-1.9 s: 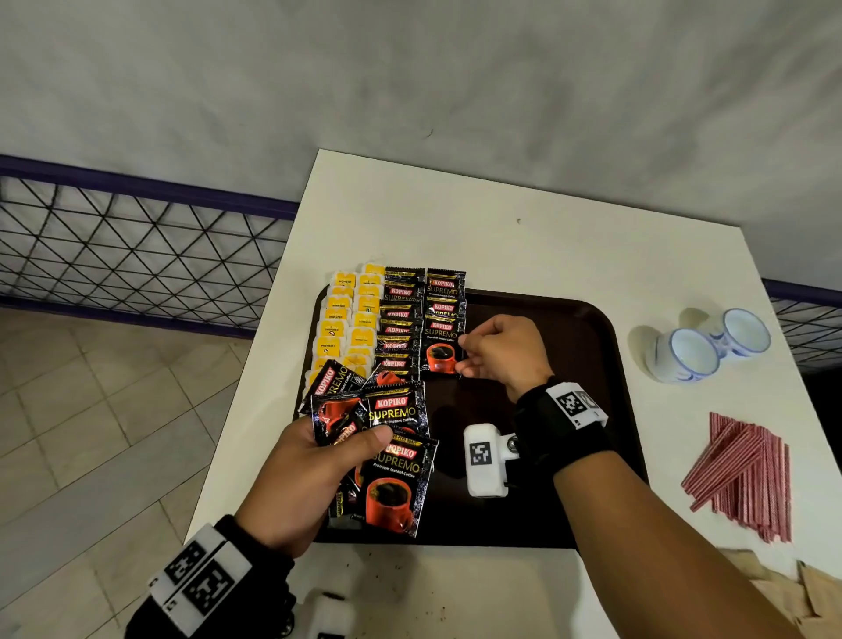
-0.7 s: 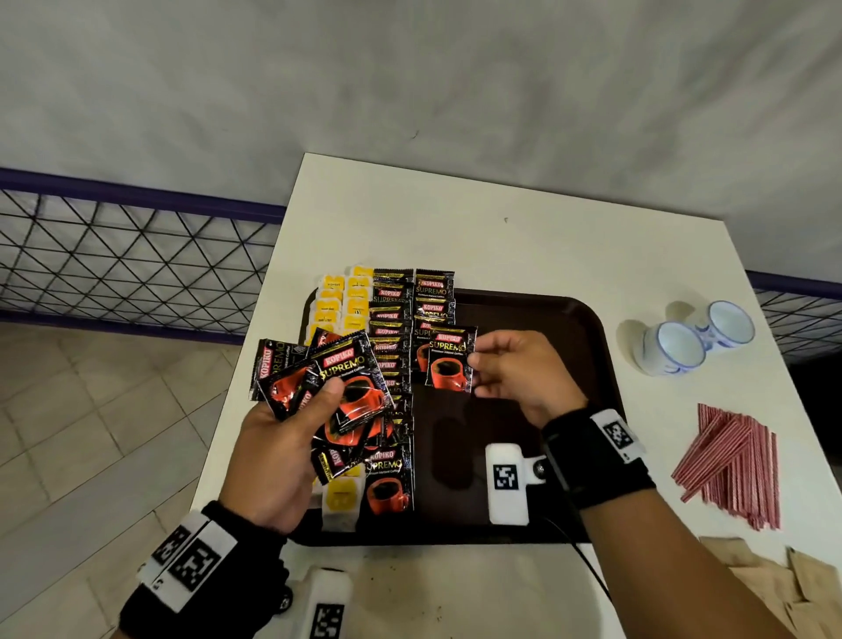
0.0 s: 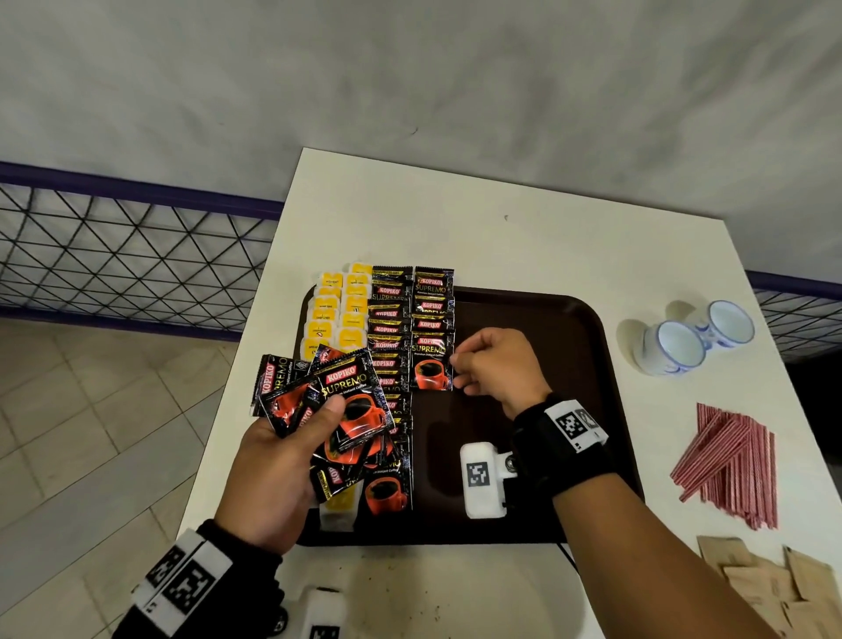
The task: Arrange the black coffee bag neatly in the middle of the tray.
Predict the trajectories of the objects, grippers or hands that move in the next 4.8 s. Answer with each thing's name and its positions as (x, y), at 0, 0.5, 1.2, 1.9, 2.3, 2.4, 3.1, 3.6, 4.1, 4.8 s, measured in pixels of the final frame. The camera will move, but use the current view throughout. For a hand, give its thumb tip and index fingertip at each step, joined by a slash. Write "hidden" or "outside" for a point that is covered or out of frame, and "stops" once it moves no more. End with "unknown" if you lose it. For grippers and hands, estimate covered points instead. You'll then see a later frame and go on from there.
bunch of black coffee sachets: (326, 412) (353, 405) (328, 410) (341, 420) (376, 426) (377, 428) (349, 417) (340, 416) (345, 417) (316, 417)
black coffee sachet: (353, 399) (383, 391) (446, 376) (428, 382) hidden hidden hidden hidden hidden (418, 385)
black coffee sachet: hidden hidden (346, 368) (364, 378) (397, 385) (398, 390) (409, 402) (400, 407) (407, 420) (446, 399)
left hand: (338, 402)/(346, 386) (367, 394)/(366, 374) (342, 402)/(347, 382) (360, 398)/(353, 395) (403, 422)/(396, 397) (406, 422)/(396, 401) (376, 417)/(369, 410) (369, 414)/(346, 435) (374, 420)/(365, 434) (337, 419)/(335, 410)
right hand: (454, 360)/(457, 356) (410, 370)/(418, 367) (467, 382)/(471, 376) (449, 382)/(456, 380) (402, 394)/(387, 350) (405, 394)/(387, 361) (435, 393)/(447, 383) (440, 401)/(436, 398) (425, 409)/(412, 382) (467, 411)/(470, 402)

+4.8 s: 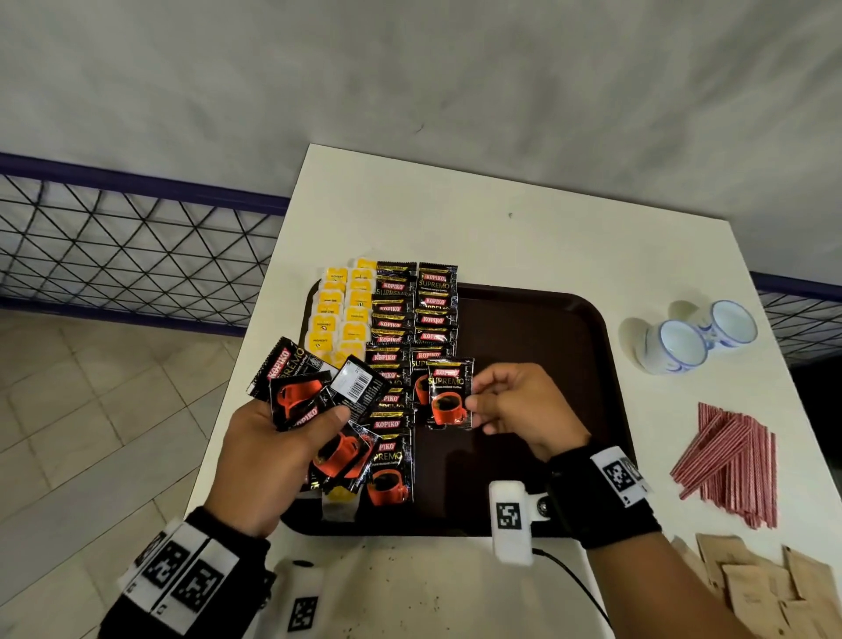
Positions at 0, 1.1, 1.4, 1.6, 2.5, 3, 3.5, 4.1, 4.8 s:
bunch of black coffee sachets: (320, 408) (329, 413) (338, 414) (344, 410) (338, 407) (337, 412) (340, 413) (350, 417) (374, 444)
black coffee sachet: (449, 394) (432, 393) (433, 397) (424, 400) (424, 400) hidden hidden hidden hidden
black coffee sachet: (358, 386) (367, 393) (375, 392) (385, 386) (449, 399) (437, 419) (432, 409) (432, 405) hidden
black coffee sachet: hidden hidden hidden hidden (321, 367) (320, 371) (327, 374) (337, 374) (410, 396)
left hand: (341, 410)/(339, 401) (351, 417)/(345, 412) (360, 417)/(353, 420) (369, 416)/(367, 408) (365, 407)/(366, 385) (360, 414)/(361, 390) (364, 418)/(358, 394) (371, 423)/(375, 401) (388, 437)/(393, 405)
right hand: (469, 406)/(472, 397) (452, 397)/(457, 396) (458, 385)/(467, 388) (434, 373)/(434, 378) (466, 405)/(468, 394) (461, 425)/(460, 417) (455, 412)/(454, 410) (456, 405)/(459, 405) (420, 391)/(429, 378)

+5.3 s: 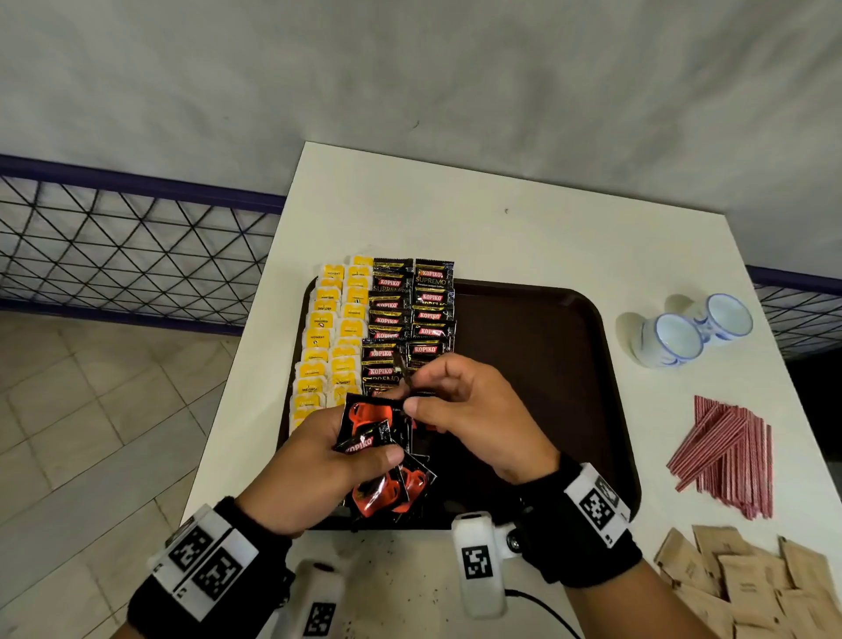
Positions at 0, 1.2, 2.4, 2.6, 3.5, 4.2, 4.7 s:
bunch of black coffee sachets: (382, 455) (362, 458) (330, 407) (379, 413) (331, 429) (334, 432) (344, 431)
black coffee sachet: (410, 399) (430, 416) hidden hidden hidden hidden hidden
black coffee sachet: hidden hidden (437, 405) (422, 403) (433, 429) (432, 427) (429, 435)
black coffee sachet: hidden hidden (400, 399) (387, 396) (362, 420) (366, 424) (379, 426)
black coffee sachet: hidden hidden hidden hidden (325, 467) (331, 471) (343, 472)
black coffee sachet: hidden (346, 428) (314, 380) (350, 396) (297, 409) (304, 413) (318, 413)
left hand: (400, 448)/(411, 405) (377, 450)/(392, 424) (346, 390)/(360, 366) (383, 408)/(389, 382) (341, 419)/(339, 391) (342, 426)/(344, 396) (355, 426)/(354, 396)
right hand: (406, 405)/(412, 386) (453, 414)/(452, 417) (441, 419)/(444, 407) (427, 414)/(430, 387) (448, 432)/(455, 429) (448, 426)/(457, 426) (447, 412)/(454, 415)

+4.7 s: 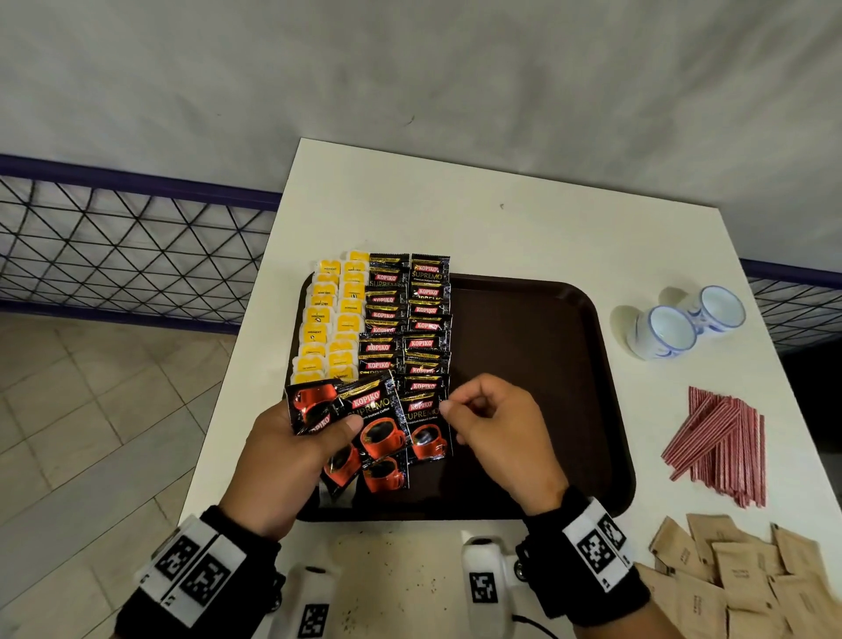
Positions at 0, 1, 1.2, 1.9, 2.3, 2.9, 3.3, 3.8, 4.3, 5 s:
bunch of black coffee sachets: (342, 424) (331, 439) (332, 441) (346, 441) (361, 438) hidden hidden hidden hidden hidden
black coffee sachet: (376, 419) (432, 446) (430, 445) (427, 444) (429, 452) (424, 457) (420, 459) hidden hidden hidden
black coffee sachet: (341, 464) (349, 465) (351, 466) (363, 458) (381, 453) (421, 455) (448, 470) (434, 467) (436, 470) (439, 474)
black coffee sachet: (316, 406) (317, 411) (318, 413) (329, 416) (340, 414) (378, 419) (339, 412) (356, 435) (407, 448) (407, 449)
left hand: (352, 419)/(352, 389) (357, 424)/(352, 398) (359, 422)/(354, 402) (354, 424)/(362, 408) (359, 432)/(367, 410) (407, 424)/(408, 407) (348, 394)/(366, 385) (360, 431)/(375, 409) (406, 466)/(418, 438) (382, 433)/(389, 427)
right hand: (443, 404)/(450, 407) (455, 446)/(458, 444) (453, 442)/(456, 443) (452, 440)/(454, 436) (452, 427)/(458, 426) (426, 448)/(427, 447) (460, 468)/(458, 467) (443, 468)/(456, 461) (416, 454)/(398, 394) (419, 446)/(418, 443)

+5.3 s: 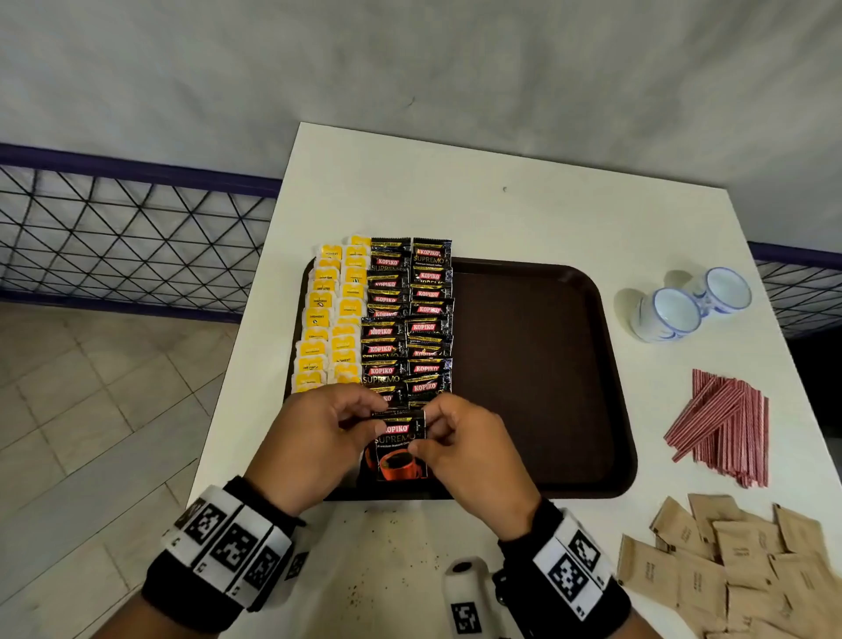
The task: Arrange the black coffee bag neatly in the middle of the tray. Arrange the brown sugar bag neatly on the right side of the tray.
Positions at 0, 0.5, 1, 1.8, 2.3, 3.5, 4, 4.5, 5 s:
pile of brown sugar packets: (737, 569) (737, 569) (737, 569) outside (764, 635) (670, 607) (585, 614) (581, 632) (567, 623)
left hand: (382, 428)/(390, 409) (378, 432)/(383, 413) (435, 453)/(446, 444) (689, 632)/(700, 533) (674, 630)/(683, 529) outside/(690, 555) outside/(614, 550) outside/(597, 538) (656, 624)/(668, 557)
right hand: (409, 442)/(416, 430) (404, 451)/(418, 417) (551, 463)/(568, 457) (778, 598)/(824, 543) (741, 581)/(797, 524) outside/(700, 598) outside/(615, 594) (728, 618)/(779, 545) (671, 600)/(682, 534)

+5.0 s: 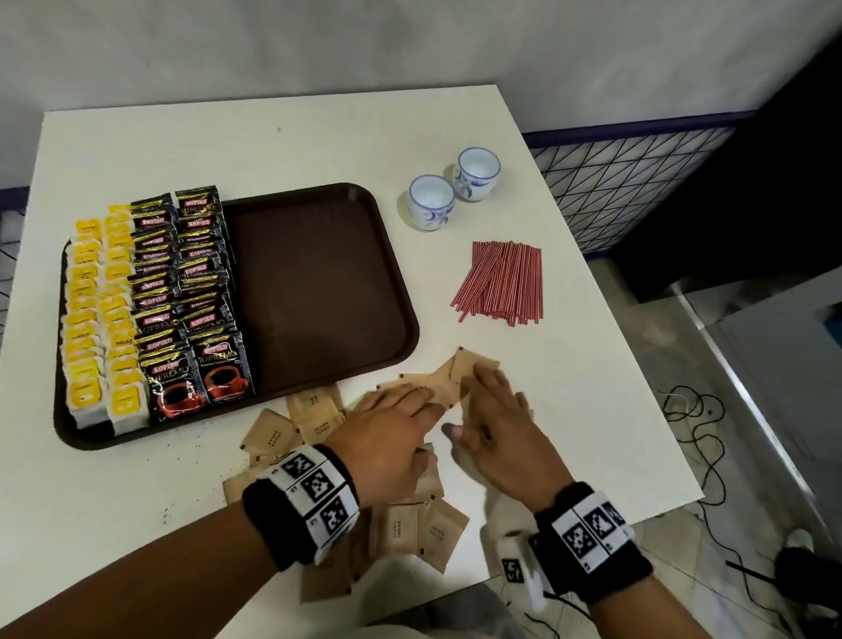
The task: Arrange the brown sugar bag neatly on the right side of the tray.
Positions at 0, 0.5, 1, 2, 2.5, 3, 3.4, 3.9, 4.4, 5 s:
pile of brown sugar packets: (375, 474) (376, 470) (375, 481) (367, 499) stops
bunch of brown sugar packets: hidden hidden hidden (354, 419) (326, 366) (321, 361) (296, 363) (280, 349) (248, 349) (146, 341)
brown sugar packet: hidden hidden hidden hidden hidden hidden hidden (307, 350) (310, 313) (255, 205)
left hand: (436, 445)/(448, 393) (349, 474)/(299, 399) (360, 476)/(334, 393) (365, 458)/(342, 398) (339, 375)/(332, 357) (313, 343)/(316, 327) (281, 329)/(327, 330) (282, 330)/(305, 323) (262, 327)/(275, 320) (156, 326)/(182, 313)
right hand: (451, 424)/(464, 373) (433, 464)/(447, 377) (386, 452)/(418, 404) (375, 437)/(363, 408) (329, 394)/(325, 336) (325, 363)/(319, 320) (309, 353)/(292, 331) (309, 352)/(321, 336) (324, 313)/(324, 303) (269, 195)/(270, 194)

